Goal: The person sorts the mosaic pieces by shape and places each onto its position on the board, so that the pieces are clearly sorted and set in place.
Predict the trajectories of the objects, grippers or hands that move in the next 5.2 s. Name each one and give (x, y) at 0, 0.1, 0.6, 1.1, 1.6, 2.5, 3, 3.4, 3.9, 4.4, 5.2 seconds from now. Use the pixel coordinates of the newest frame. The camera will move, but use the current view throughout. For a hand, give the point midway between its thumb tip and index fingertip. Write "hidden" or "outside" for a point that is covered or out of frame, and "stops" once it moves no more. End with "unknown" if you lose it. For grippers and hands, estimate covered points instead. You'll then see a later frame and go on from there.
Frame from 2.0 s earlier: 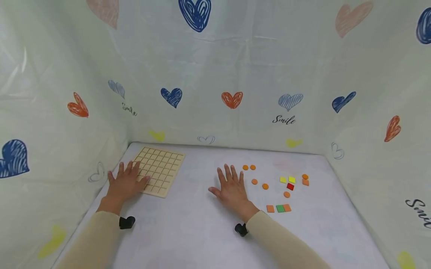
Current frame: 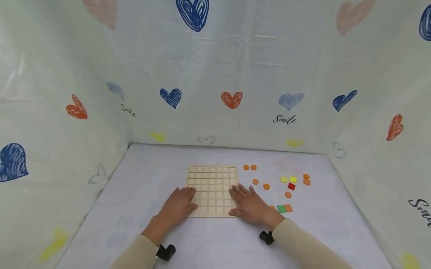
orange round mosaic piece: (246, 167) (246, 167) (246, 167) (246, 167) (246, 167) (246, 167) (246, 167) (246, 167) (246, 167) (242, 168) (231, 169)
left hand: (192, 200) (187, 196) stops

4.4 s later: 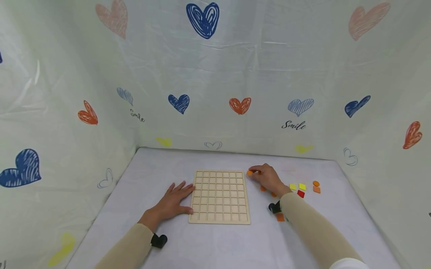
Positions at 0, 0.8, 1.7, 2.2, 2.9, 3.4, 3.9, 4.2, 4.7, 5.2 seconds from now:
orange round mosaic piece: (250, 173) (238, 175) (222, 176) (212, 174) (203, 180) (199, 184) stops
right hand: (248, 174) (236, 177) (219, 177) (208, 176) (200, 181) (196, 185) (196, 186) (196, 186) (195, 187) (198, 183)

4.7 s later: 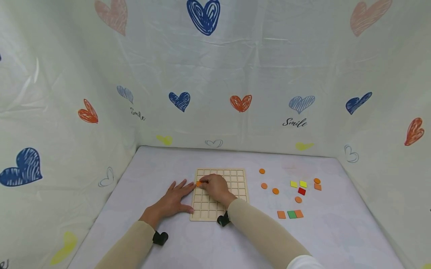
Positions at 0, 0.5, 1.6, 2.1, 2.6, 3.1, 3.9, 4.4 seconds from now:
orange round mosaic piece: (262, 171) (262, 171) (262, 171) (262, 171) (263, 172) (262, 172) (253, 171) (246, 172)
right hand: (197, 185) (199, 182) (253, 164) (262, 170) (262, 172) (261, 173) (252, 172) (244, 173)

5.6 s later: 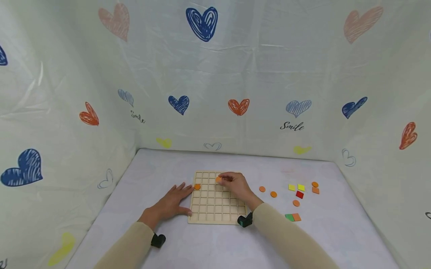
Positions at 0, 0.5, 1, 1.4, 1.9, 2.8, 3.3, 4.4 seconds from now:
orange round mosaic piece: (219, 180) (210, 182) (208, 185) (206, 186) stops
right hand: (216, 181) (206, 184) (205, 186) (203, 188) (202, 188) (203, 186) (211, 181) (237, 180)

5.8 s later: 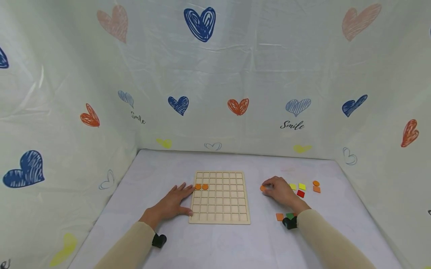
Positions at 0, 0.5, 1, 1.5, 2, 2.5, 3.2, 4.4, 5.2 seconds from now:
light orange round mosaic piece: (263, 188) (262, 187) (259, 182) (250, 180) (238, 179) (228, 180) (218, 180) (213, 186) (213, 187)
right hand: (261, 191) (261, 189) (258, 184) (247, 181) (236, 181) (225, 181) (214, 183) (209, 187) (209, 188)

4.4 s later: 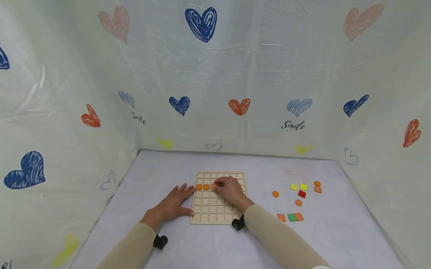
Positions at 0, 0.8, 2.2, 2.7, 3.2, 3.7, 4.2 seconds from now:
right hand: (210, 188) (210, 189) (218, 183) (233, 181) (263, 183) (276, 194) (275, 197)

